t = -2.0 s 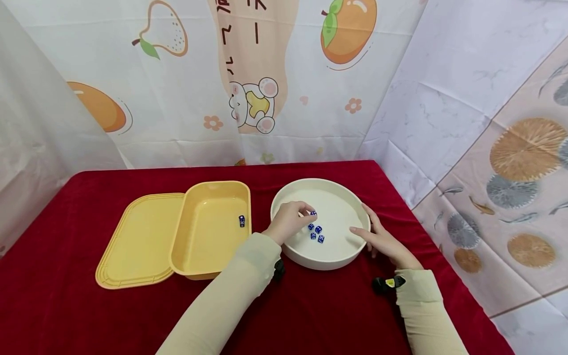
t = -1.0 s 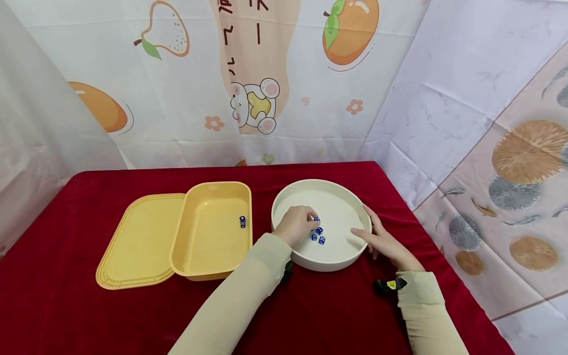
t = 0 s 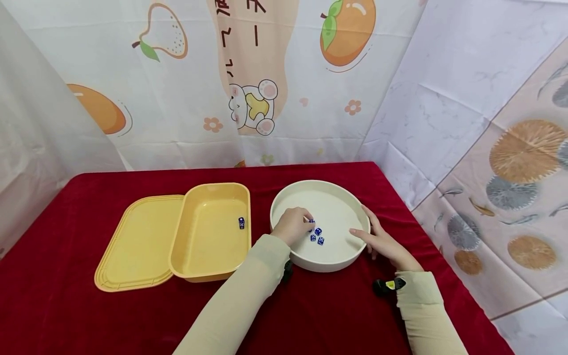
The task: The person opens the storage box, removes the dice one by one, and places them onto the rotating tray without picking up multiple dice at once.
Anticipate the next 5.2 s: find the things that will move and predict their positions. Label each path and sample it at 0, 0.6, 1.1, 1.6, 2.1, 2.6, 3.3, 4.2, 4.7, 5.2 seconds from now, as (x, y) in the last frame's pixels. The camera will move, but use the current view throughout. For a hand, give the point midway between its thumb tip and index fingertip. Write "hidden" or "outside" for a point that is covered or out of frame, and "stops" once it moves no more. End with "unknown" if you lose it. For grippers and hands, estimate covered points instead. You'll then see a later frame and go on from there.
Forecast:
left hand: (312, 225) (313, 221) (315, 210) (310, 206) (295, 200) (279, 185) (247, 184) (240, 207) (241, 217) (241, 221)

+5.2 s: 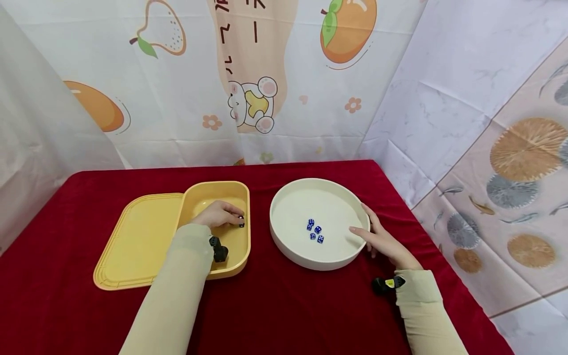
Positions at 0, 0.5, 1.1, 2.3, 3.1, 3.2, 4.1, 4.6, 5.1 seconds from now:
blue die with white dots: (241, 218) hidden hidden hidden hidden hidden (291, 201) (304, 218) (309, 223)
left hand: (240, 220) (240, 220) (240, 219) (239, 200) (261, 193) (264, 192) (294, 204) (308, 222) (311, 228)

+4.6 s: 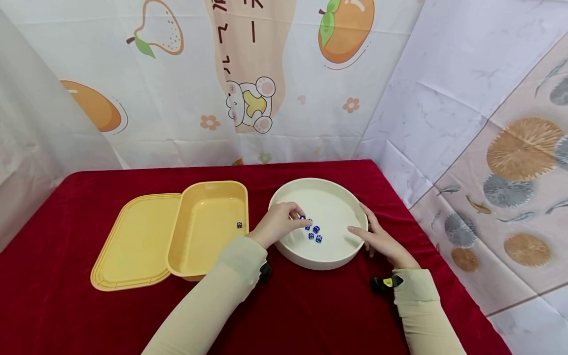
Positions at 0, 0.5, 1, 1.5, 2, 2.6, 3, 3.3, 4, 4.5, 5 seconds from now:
blue die with white dots: (303, 218) (307, 223) (310, 222) (315, 219) (316, 217) (318, 219) stops
left hand: (306, 222) (309, 228) (311, 227) (315, 224) (316, 221) (318, 223) (318, 222) (319, 222) (329, 215) (329, 211) (323, 203)

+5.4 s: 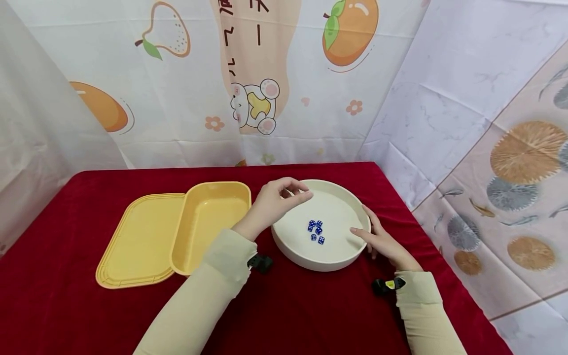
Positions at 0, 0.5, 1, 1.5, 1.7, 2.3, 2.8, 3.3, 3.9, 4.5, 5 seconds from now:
left hand: (308, 194) (276, 190) (249, 195) (240, 204) (241, 209) (241, 222) (241, 227) (241, 227) (241, 224) (241, 219) (242, 206)

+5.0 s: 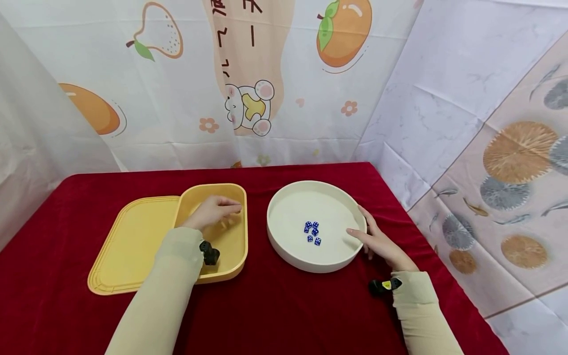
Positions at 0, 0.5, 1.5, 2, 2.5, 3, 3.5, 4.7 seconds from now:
blue die with white dots: hidden hidden (257, 184) (267, 178) (279, 181) (296, 189) (307, 205) hidden
left hand: (238, 209) (239, 201) (256, 187) (267, 180) (280, 182) (297, 190) (310, 206) unknown

